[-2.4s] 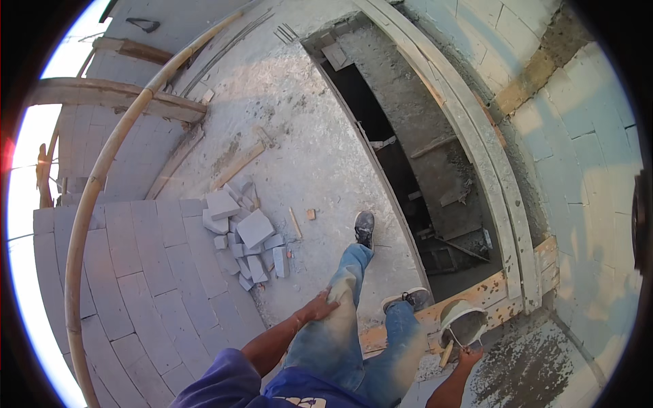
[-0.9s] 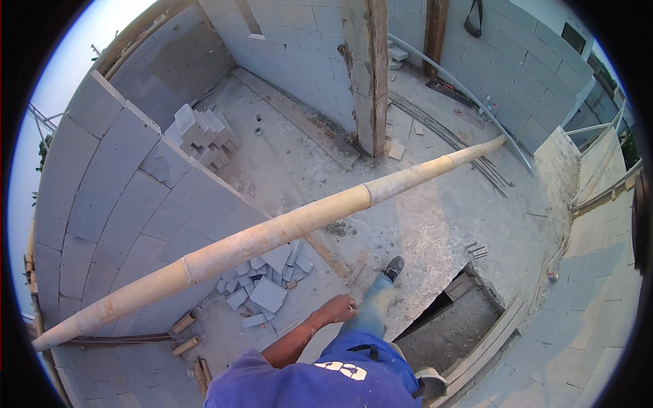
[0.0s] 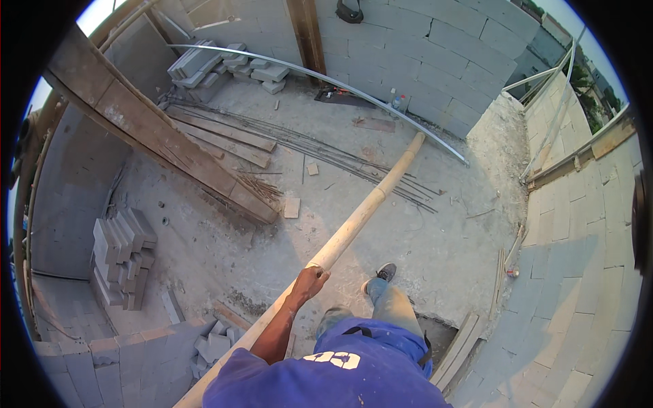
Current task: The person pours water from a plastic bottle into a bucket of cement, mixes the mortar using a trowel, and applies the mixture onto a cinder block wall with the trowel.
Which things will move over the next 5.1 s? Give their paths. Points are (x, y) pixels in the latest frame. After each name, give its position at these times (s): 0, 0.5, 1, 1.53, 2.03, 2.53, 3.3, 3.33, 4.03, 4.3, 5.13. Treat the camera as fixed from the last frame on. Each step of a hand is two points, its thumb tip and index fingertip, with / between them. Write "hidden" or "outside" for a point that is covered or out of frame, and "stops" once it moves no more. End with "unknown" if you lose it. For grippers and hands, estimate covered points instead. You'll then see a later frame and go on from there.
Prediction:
white mortar bucket: (431, 361) (455, 315) (486, 222) (466, 167) (446, 163) (442, 159) stops
wooden-handled trowel: hidden hidden hidden (487, 176) (464, 167) (456, 162) stops
clear water bottle with blue label: (402, 103) (402, 103) (402, 103) (402, 103) (402, 103) (402, 103) (392, 108) (395, 107) (451, 129) (450, 130) (453, 137)
blue bottle cap: (403, 97) (403, 97) (403, 97) (403, 97) (403, 97) (403, 97) (425, 109) (426, 109) (448, 122) (448, 123) (447, 128)
left hand: (329, 272)/(323, 274) (370, 211)/(366, 213) (408, 188)/(401, 194) (447, 181)/(433, 200) (445, 173)/(438, 180) (394, 106)/(389, 104) (388, 101)/(387, 100) (391, 101)/(390, 99) (451, 124)/(445, 121) (450, 124)/(440, 124) (450, 130)/(442, 130)
right hand: (422, 334)/(421, 331) (472, 326)/(465, 328) (500, 228)/(496, 236) (468, 164)/(470, 171) (444, 161)/(447, 168) (453, 160)/(458, 165) (460, 144)/(462, 143) (460, 143)/(461, 139) (449, 135)/(449, 123) (449, 137)/(449, 125) (455, 144)/(452, 132)

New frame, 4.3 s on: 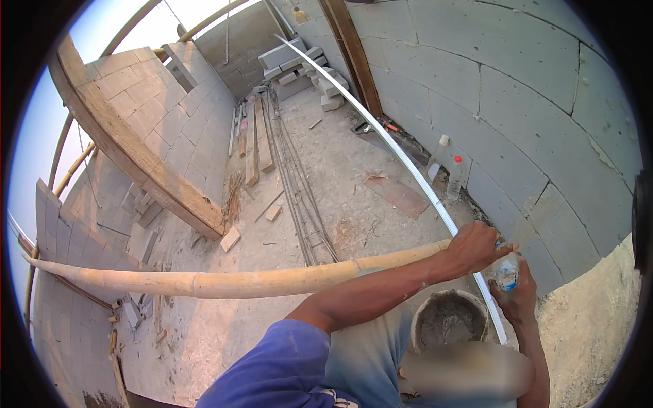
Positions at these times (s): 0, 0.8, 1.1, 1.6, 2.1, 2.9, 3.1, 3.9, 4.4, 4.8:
wooden-handled trowel: (473, 351) (473, 351) (473, 351) (473, 351) (473, 351) (473, 351) (473, 351) (464, 342) stops
clear water bottle with blue label: (505, 270) (507, 291) (511, 307) (511, 310) (511, 293) (513, 281) (510, 300) (451, 212) (455, 225) (452, 220)
blue bottle cap: (502, 249) (501, 259) (494, 243) (495, 240) (507, 253) (507, 255) (513, 261) hidden hidden hidden
left hand: (510, 252)/(489, 243) (505, 270)/(490, 260) (502, 255)/(490, 238) (501, 252)/(496, 235) (507, 259)/(504, 247) (513, 262)/(503, 256) (514, 269)/(516, 256) (468, 182)/(461, 170) (470, 187)/(461, 180) (464, 187)/(456, 179)
right hand: (495, 285)/(513, 255) (501, 309)/(513, 277) (507, 319)/(507, 290) (506, 323)/(506, 292) (498, 314)/(512, 281) (500, 296)/(522, 268) (496, 308)/(508, 278) (467, 356)/(475, 363) (462, 356)/(469, 363) (464, 356)/(469, 356)

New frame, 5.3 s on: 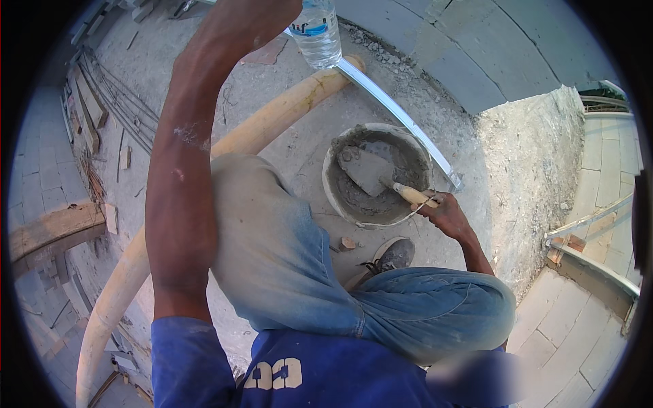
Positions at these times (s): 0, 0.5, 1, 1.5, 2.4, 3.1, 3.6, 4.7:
white mortar bucket: (377, 174) (377, 174) (377, 174) (377, 174) (377, 174) (369, 174) (380, 175) (492, 236)
wooden-handled trowel: (399, 189) (400, 187) (405, 184) (420, 188) (410, 187) (395, 176) (410, 186) (520, 261)
clear water bottle with blue label: (314, 30) (312, 32) (310, 34) outside (314, 24) (339, 22) stops
blue bottle cap: hidden hidden hidden outside hidden (336, 2) stops
left hand: outside outside outside outside (320, 6)/outside (413, 164)/(390, 178) (403, 152)/(390, 168) (514, 215)/(504, 225)
right hand: (414, 207)/(417, 202) (419, 210)/(418, 197) (420, 208)/(421, 192) (428, 209)/(433, 189) (397, 195)/(402, 188) (384, 181)/(388, 179) (396, 191)/(399, 187) (502, 260)/(502, 261)

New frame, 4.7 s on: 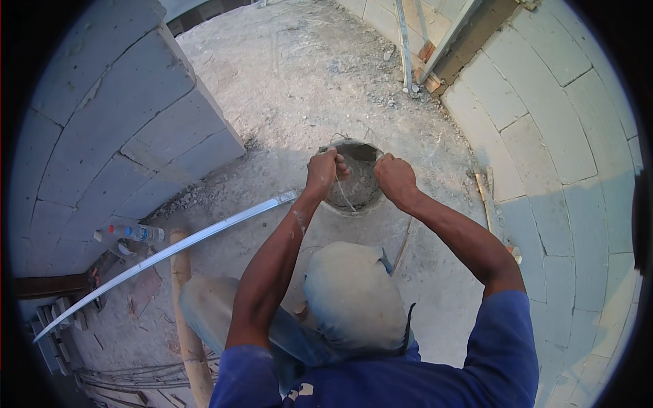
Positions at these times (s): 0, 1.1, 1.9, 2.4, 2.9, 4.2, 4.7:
wooden-handled trowel: (375, 163) (369, 181) (355, 181) (362, 186) (375, 152) (373, 150) (389, 189)
left hand: (334, 150)/(341, 164) (315, 177)/(317, 190) (307, 179)/(308, 188) (311, 179)/(312, 187) (313, 178)/(314, 186) (317, 176)/(318, 183) (324, 175)/(323, 181)
right hand: (383, 173)/(386, 171) (380, 189)/(384, 188) (359, 194)/(363, 194) (377, 194)/(378, 194) (377, 158)/(380, 159) (384, 156)/(385, 155) (380, 190)/(389, 190)

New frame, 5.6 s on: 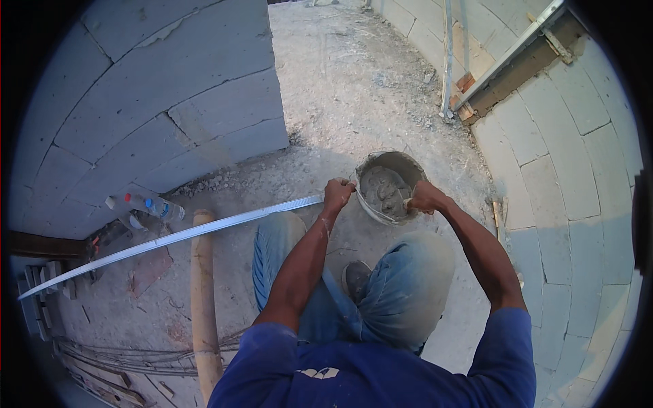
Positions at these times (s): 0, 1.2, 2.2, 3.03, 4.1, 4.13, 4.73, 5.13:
long silver metal channel: (148, 246) (126, 252) (79, 276) (49, 281) (73, 283) (75, 281) (77, 325) (66, 319)
left hand: (357, 182)/(354, 187) (275, 219)/(264, 205) (128, 228)/(122, 237) (104, 240)/(110, 231) (116, 243)/(119, 242) (109, 255)/(112, 254) (130, 317)/(131, 320) (126, 216)/(113, 216)
right hand: (412, 203)/(421, 203) (414, 193)/(417, 199) (325, 195)/(328, 177) (339, 196)/(341, 180) (174, 238)/(155, 210) (182, 238)/(164, 209) (423, 192)/(427, 186) (434, 221)/(422, 217)

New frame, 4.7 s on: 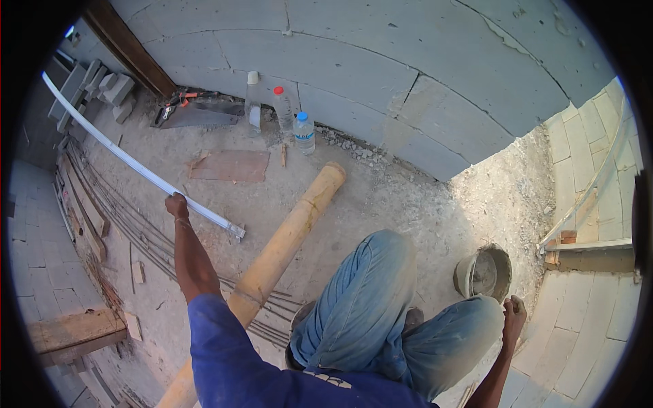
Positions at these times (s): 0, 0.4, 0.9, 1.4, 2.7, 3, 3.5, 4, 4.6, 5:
clear water bottle with blue label: (304, 134) (304, 134) (304, 134) (304, 134) (304, 134) (304, 134) (304, 134) (305, 144) (549, 348) outside
blue bottle cap: (302, 117) (302, 117) (302, 117) (302, 117) (302, 117) (302, 117) (302, 117) (435, 212) (508, 285) outside
clear bottle with red cap: (284, 110) (284, 110) (275, 116) (253, 118) outside outside stops
long silver metal channel: (122, 155) (137, 149) (137, 149) (137, 149) (137, 149) (137, 149) (137, 149) (137, 149) hidden hidden
left hand: (178, 190)/(176, 193) (267, 110)/(252, 99) (279, 112)/(275, 111) (210, 90)/(202, 85) (507, 188)/(510, 168) (365, 147)/(359, 129) (297, 133)/(283, 113) (310, 140)/(303, 125) (549, 351)/(575, 336) (503, 222)/(503, 203)
right hand: (508, 300)/(511, 297) (511, 328)/(500, 318) (500, 347)/(501, 331) (499, 302)/(514, 282) outside (469, 392)/(467, 393) (470, 369)/(473, 365) (503, 344)/(508, 338) (529, 338)/(553, 343) outside

